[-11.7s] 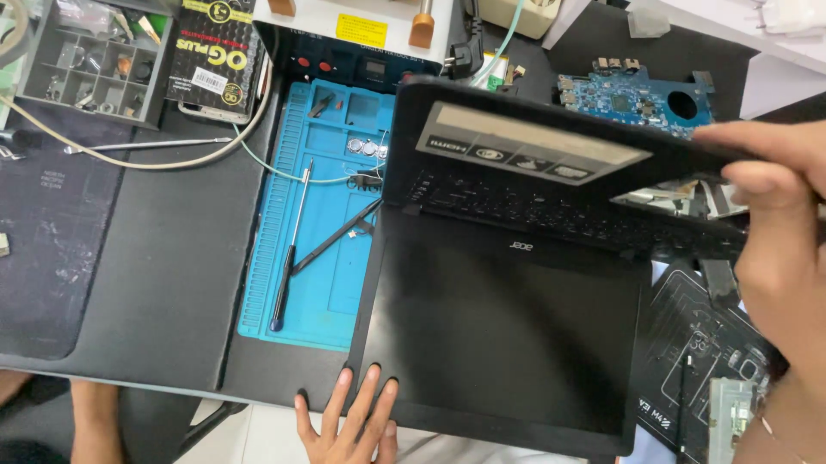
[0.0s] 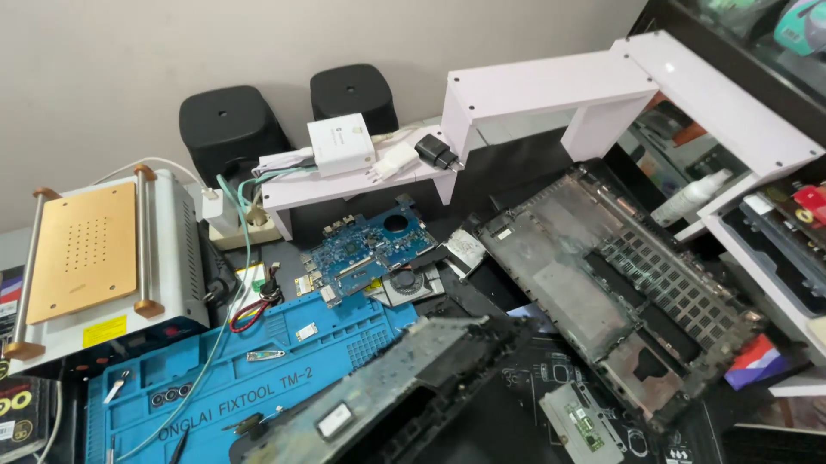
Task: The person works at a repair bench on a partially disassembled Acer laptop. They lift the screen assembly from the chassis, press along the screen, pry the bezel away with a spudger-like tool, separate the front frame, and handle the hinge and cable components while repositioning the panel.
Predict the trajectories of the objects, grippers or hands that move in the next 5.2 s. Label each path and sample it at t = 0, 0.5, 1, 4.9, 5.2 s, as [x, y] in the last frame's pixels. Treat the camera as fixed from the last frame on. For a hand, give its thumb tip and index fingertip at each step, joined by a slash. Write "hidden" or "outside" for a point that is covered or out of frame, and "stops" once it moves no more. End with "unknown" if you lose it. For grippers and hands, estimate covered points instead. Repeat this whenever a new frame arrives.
black Acer laptop screen assembly: hidden hidden [531, 417] [396, 453] [385, 432]

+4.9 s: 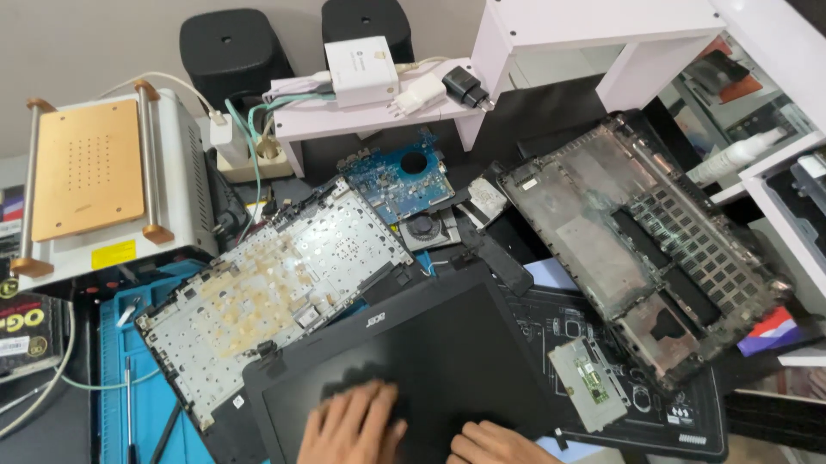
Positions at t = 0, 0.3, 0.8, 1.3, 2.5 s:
black Acer laptop screen assembly: [407, 393] [400, 377] [402, 373] [405, 366] [397, 398]
left hand: [388, 408]/[377, 364] [369, 346]/[362, 310] [379, 340]/[376, 314] [374, 339]/[375, 312] [435, 367]/[418, 329]
right hand: [456, 462]/[463, 462] [400, 372]/[395, 343] [421, 334]/[393, 302] [424, 340]/[407, 303] outside

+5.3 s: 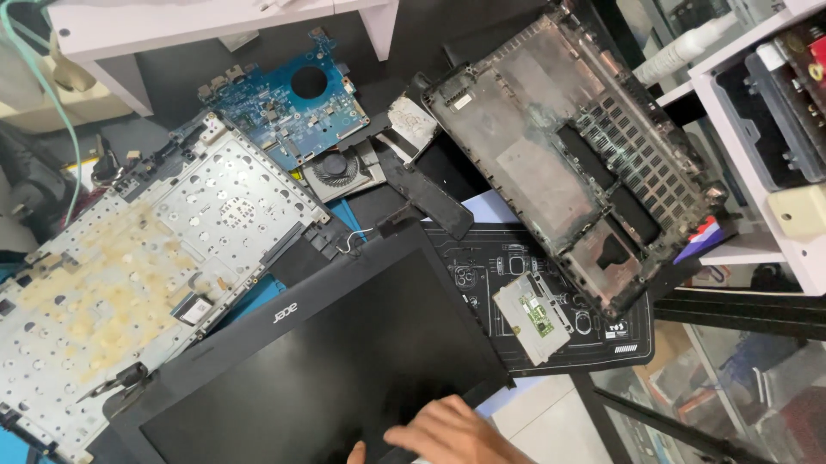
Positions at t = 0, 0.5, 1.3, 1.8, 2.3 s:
right hand: [414, 446]/[404, 415] [482, 367]/[485, 326] [480, 365]/[489, 349] [487, 359]/[497, 344] [480, 354]/[492, 339]

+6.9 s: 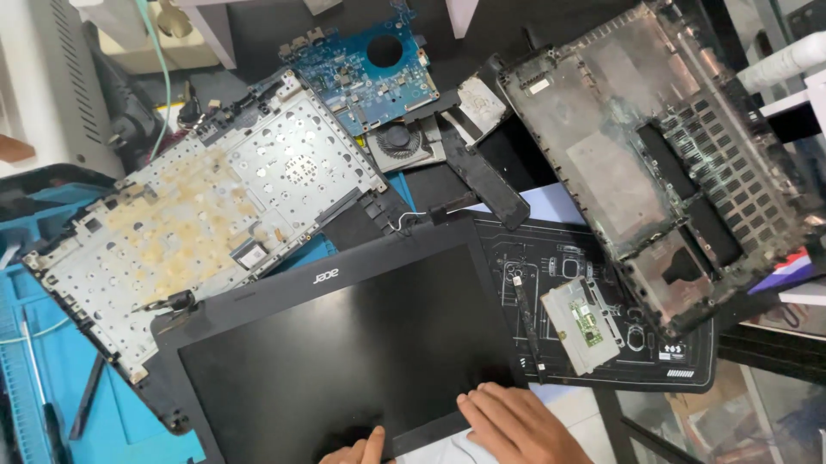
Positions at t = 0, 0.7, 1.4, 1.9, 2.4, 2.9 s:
black Acer laptop screen assembly: [348, 361] [352, 347] [357, 345] [338, 315] [349, 296] [344, 299]
left hand: [383, 453]/[375, 430] [348, 427]/[352, 401] [325, 256]/[302, 220] [302, 226]/[276, 195] [300, 218]/[278, 198] [304, 197]/[284, 182]
right hand: [468, 434]/[468, 399] [452, 421]/[450, 393] [354, 251]/[349, 211] [335, 227]/[324, 182] [389, 395]/[382, 372] [414, 373]/[411, 352]

